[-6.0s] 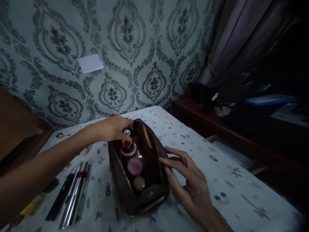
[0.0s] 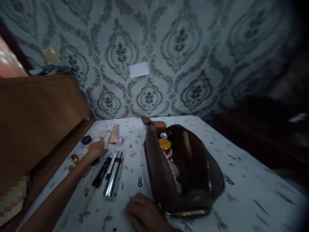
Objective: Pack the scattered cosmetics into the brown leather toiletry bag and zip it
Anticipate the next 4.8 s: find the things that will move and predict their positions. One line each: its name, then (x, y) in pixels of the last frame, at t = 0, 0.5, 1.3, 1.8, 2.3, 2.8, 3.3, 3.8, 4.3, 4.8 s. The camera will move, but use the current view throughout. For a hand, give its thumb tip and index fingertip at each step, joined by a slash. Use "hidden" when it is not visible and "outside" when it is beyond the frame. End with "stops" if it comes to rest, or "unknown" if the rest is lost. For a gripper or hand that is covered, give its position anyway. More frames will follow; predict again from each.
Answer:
pale pink tube with silver cap: (106, 139) (105, 140) (145, 145) (195, 152) (186, 148) (180, 146) (180, 147) (179, 145) (181, 148) (180, 148)
right hand: (133, 217)/(126, 219) (129, 218)/(124, 217) (130, 220)/(129, 222) (131, 222)/(126, 217) (130, 224)/(126, 217) (125, 219)/(123, 213) (129, 224)/(125, 219) (125, 222)/(122, 214) (125, 223)/(123, 213) (130, 223)/(127, 221)

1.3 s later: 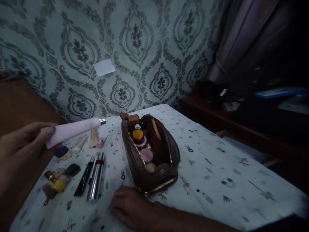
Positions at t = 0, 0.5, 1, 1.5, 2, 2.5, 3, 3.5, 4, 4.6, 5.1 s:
pale pink tube with silver cap: (115, 140) (152, 134) (152, 133) (148, 132) (148, 133) (147, 131) (148, 134) (147, 134) (146, 130) (150, 130) (147, 131)
right hand: (115, 212)/(113, 214) (116, 213)/(111, 211) (115, 215)/(111, 211) (112, 214)/(110, 209) (114, 216)/(111, 213) (112, 216)/(109, 210) (113, 217)/(110, 209) (115, 215)/(113, 214) (115, 217)/(112, 212) (115, 221)/(116, 216) (113, 222)/(111, 213)

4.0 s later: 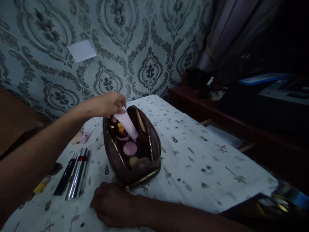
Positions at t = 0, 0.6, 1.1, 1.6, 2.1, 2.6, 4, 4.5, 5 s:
left hand: (123, 113)/(126, 111) (128, 114)/(132, 114) (126, 115)/(129, 112) (124, 116)/(128, 112) (122, 112)/(129, 112) (118, 114)/(124, 114) (62, 150)/(60, 148) (78, 139)/(75, 137) (57, 141)/(53, 139)
right hand: (95, 214)/(92, 209) (96, 218)/(97, 212) (96, 217)/(94, 208) (90, 201)/(93, 203) (94, 202)/(92, 204) (97, 215)/(94, 208) (101, 202)/(91, 212) (80, 200)/(73, 207) (80, 198)/(77, 206)

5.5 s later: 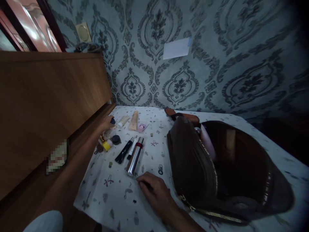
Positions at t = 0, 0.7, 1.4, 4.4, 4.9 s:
cream jar with blue lid: (112, 122) (144, 122) (217, 161) (222, 163) (217, 162)
left hand: (116, 121)/(114, 118) (151, 124)/(148, 113) (226, 170)/(226, 157) (233, 173)/(227, 156) (191, 138)/(178, 132)
right hand: (141, 183)/(135, 184) (141, 195)/(135, 187) (145, 206)/(142, 201) (143, 208)/(147, 211) (143, 209)/(148, 211)

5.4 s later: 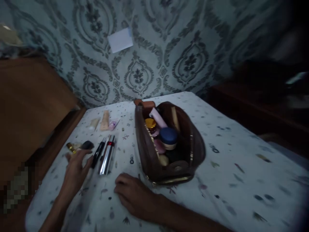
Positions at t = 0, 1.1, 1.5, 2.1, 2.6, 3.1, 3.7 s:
small white tube: hidden (106, 148) (106, 148) (105, 152) (100, 154) (130, 167) (186, 106)
left hand: (92, 157)/(91, 154) (90, 162)/(95, 157) (101, 159)/(101, 161) (97, 165)/(99, 166) (90, 165)/(92, 168) (112, 177)/(116, 173) (124, 181)/(129, 173)
right hand: (118, 197)/(115, 201) (103, 174)/(100, 168) (106, 179)/(103, 168) (110, 171)/(107, 164) (110, 173)/(106, 167) (133, 170)/(128, 160) (181, 97)/(189, 102)

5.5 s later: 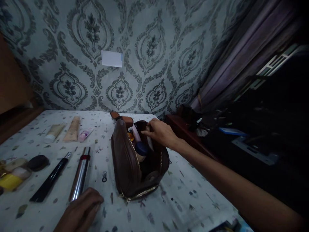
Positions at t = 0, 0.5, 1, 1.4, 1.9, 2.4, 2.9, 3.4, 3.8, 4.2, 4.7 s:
small bottle with yellow cap: (14, 179) (14, 179) (14, 179) (14, 179) (14, 179) (14, 179) (14, 179) (14, 179) (14, 179) (12, 177) (61, 190)
right hand: (144, 130)/(148, 129) (153, 129)/(146, 126) (150, 129)/(146, 126) (157, 132)/(146, 124) (154, 130)/(146, 124) (122, 211)/(98, 214) (90, 189)/(87, 180) (90, 182)/(85, 175) (87, 192)/(80, 186) (87, 192)/(81, 187) (84, 193)/(81, 178)

